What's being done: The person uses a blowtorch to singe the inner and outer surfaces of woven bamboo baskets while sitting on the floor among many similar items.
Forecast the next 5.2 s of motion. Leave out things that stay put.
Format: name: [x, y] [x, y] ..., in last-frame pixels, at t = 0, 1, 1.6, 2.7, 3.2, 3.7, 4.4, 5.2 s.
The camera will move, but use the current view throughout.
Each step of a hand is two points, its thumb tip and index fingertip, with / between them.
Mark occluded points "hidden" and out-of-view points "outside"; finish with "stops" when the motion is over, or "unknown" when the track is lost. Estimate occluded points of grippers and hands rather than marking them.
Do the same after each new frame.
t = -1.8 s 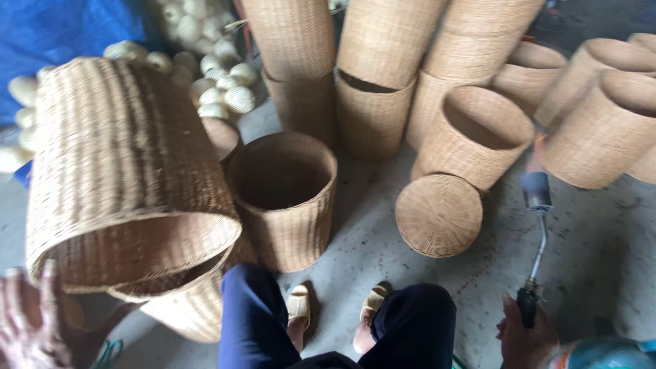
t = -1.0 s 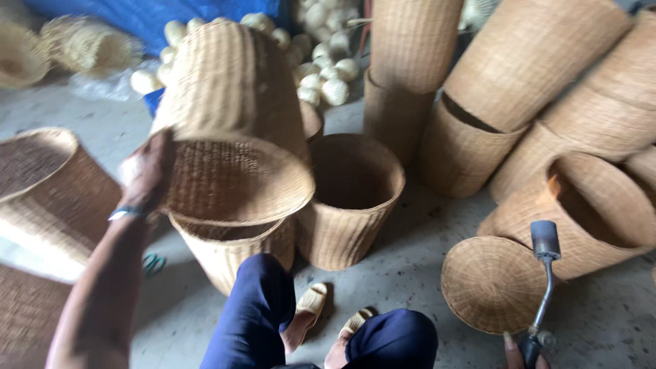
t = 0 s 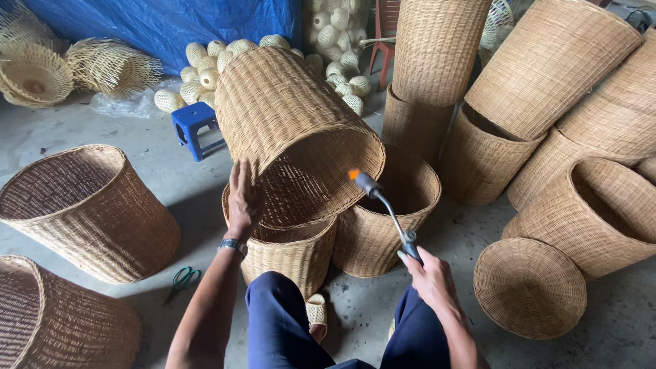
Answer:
large woven bamboo basket: [297, 138] [322, 140] [308, 140] [304, 146] [303, 147] [304, 145] [305, 143] [318, 146]
gas blowtorch: [393, 215] [363, 234] [360, 218] [333, 230] [366, 241] [372, 225] [330, 203] [331, 194]
left hand: [261, 186]/[247, 160] [277, 151]/[271, 138] [260, 177]/[248, 169] [260, 207]/[246, 197] [261, 231]/[248, 205] [269, 247]/[249, 225] [274, 243]/[262, 226] [266, 225]/[251, 203]
right hand: [403, 257]/[409, 267] [381, 263]/[392, 264] [370, 242]/[381, 245] [358, 248]/[370, 250] [394, 268]/[402, 266] [386, 254]/[394, 249] [348, 218]/[355, 223] [347, 212]/[353, 216]

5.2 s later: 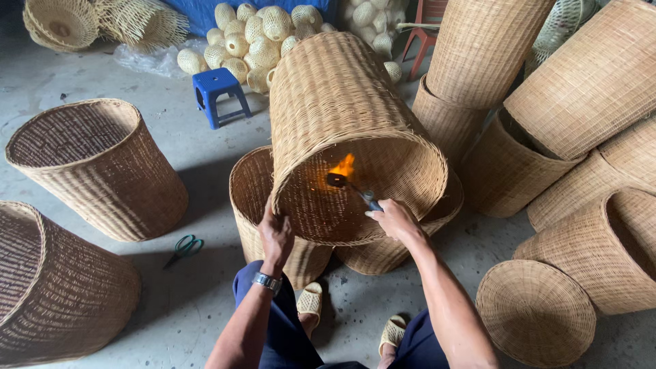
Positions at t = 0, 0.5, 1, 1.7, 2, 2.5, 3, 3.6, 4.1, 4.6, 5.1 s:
large woven bamboo basket: [351, 138] [356, 140] [359, 138] [354, 141] [356, 144] [352, 148] stops
gas blowtorch: [357, 192] [362, 179] [363, 175] [358, 171] [367, 173] [347, 175] [348, 195] [342, 198] [346, 208] [360, 217] [357, 243]
left hand: [286, 218]/[273, 192] [291, 222]/[276, 195] [291, 221]/[278, 195] [301, 227]/[285, 209] [287, 217]/[272, 192] [264, 175]/[252, 152] [285, 223]/[280, 190] [285, 241]/[263, 206] [287, 244]/[265, 210] [289, 247]/[269, 214] [288, 247]/[276, 219]
right hand: [372, 214]/[378, 218] [370, 198]/[374, 199] [364, 180]/[367, 181] [357, 172]/[359, 172] [372, 187]/[372, 188] [360, 198]/[359, 202] [358, 207]/[356, 206] [361, 221]/[363, 223] [364, 233]/[370, 239] [369, 243]/[379, 248] [382, 272]/[390, 273]

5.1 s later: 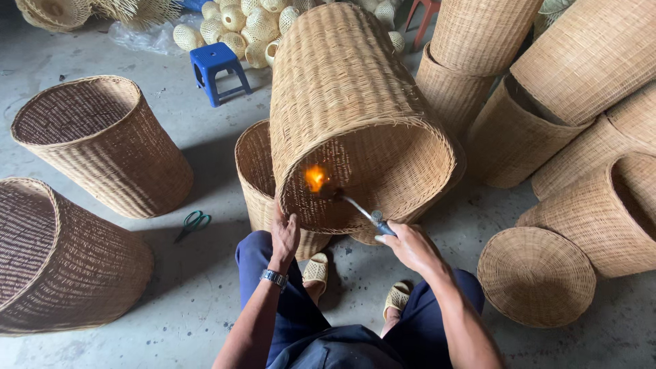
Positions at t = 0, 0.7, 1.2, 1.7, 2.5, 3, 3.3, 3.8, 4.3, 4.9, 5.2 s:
large woven bamboo basket: [356, 119] [356, 121] [362, 122] [367, 120] [368, 121] [366, 121] [364, 120] [371, 120] stops
gas blowtorch: [360, 209] [401, 248] [403, 237] [401, 230] [437, 244] [430, 257] [418, 223] [382, 189] [378, 171] [380, 160] [377, 154]
left hand: [292, 216]/[280, 189] [296, 212]/[288, 196] [299, 218]/[288, 197] [304, 218]/[286, 192] [314, 223]/[291, 191] [313, 221]/[289, 191] [313, 222]/[290, 190] [319, 222]/[294, 189] [318, 222]/[293, 190] [310, 223]/[289, 188] [307, 221]/[288, 187]
right hand: [384, 235]/[392, 236] [422, 289]/[432, 271] [424, 285]/[431, 268] [416, 269]/[425, 254] [454, 291]/[470, 273] [450, 301]/[466, 285] [430, 262]/[441, 249] [403, 210]/[406, 211] [394, 193]/[401, 195] [387, 163]/[388, 175] [376, 154]/[379, 158]

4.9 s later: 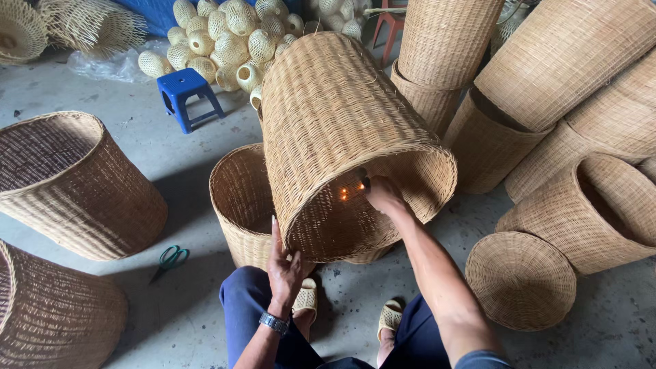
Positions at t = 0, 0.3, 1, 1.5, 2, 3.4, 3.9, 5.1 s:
large woven bamboo basket: [351, 147] [351, 147] [348, 152] [355, 162] [336, 164] [313, 166] [321, 160] [342, 147]
gas blowtorch: [363, 180] [360, 174] [359, 170] [353, 202] [353, 208] hidden [360, 218] [399, 266]
left hand: [297, 255]/[273, 220] [294, 253]/[271, 220] [257, 224]/[236, 197] [251, 201]/[245, 165] [236, 219]/[230, 192] [297, 281]/[257, 253] [296, 274]/[263, 242] [308, 257]/[290, 230]
right hand: [370, 184]/[372, 195] [358, 174]/[362, 178] [373, 196]/[371, 190] [376, 233]/[379, 227] [376, 242]/[378, 229] [341, 206]/[346, 209] [373, 231]/[368, 214] [415, 311]/[424, 291]

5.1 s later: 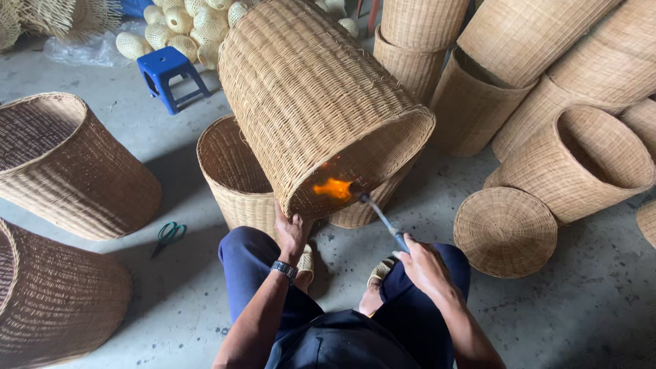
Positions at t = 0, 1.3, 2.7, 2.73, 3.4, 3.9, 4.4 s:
large woven bamboo basket: [320, 108] [291, 109] [275, 103] [276, 102] [296, 96] [295, 97] [302, 98]
gas blowtorch: [380, 215] [357, 201] [390, 198] [394, 193] [358, 194] [377, 161] [346, 153]
left hand: [296, 217]/[277, 192] [248, 214]/[243, 197] [267, 210]/[232, 187] [268, 210]/[233, 187] [270, 187]/[245, 153] [281, 190]/[252, 159] [281, 187]/[256, 152]
right hand: [397, 254]/[405, 236] [378, 239]/[383, 220] [408, 235]/[415, 219] [410, 232]/[417, 217] [384, 223]/[386, 214] [389, 193]/[392, 185] [359, 180]/[360, 176]

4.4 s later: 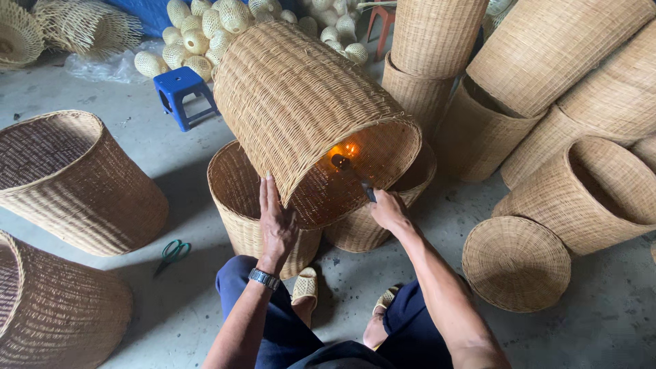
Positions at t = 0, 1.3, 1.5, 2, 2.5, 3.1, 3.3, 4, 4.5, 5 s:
large woven bamboo basket: [316, 124] [313, 122] [312, 122] [309, 122] [306, 123] [332, 133] [318, 139] [316, 128] [307, 134] [304, 132]
gas blowtorch: [357, 177] [314, 155] [316, 150] [321, 137] [327, 136] [341, 157] [365, 176] [337, 187] [318, 160] [319, 168]
left hand: [291, 211]/[268, 176] [250, 198]/[232, 165] [240, 190]/[222, 158] [229, 168]/[214, 139] [225, 168]/[207, 138] [228, 129]/[215, 102] [231, 134]/[226, 115] [304, 161]/[305, 135] [270, 207]/[260, 162] [270, 228]/[243, 190]
right hand: [370, 204]/[370, 201] [308, 157]/[312, 148] [307, 151]/[314, 141] [311, 143]/[318, 150] [327, 147]/[329, 142] [363, 202]/[365, 187] [388, 217]/[393, 201] [356, 210]/[357, 205] [325, 166]/[323, 167] [313, 168]/[316, 167]

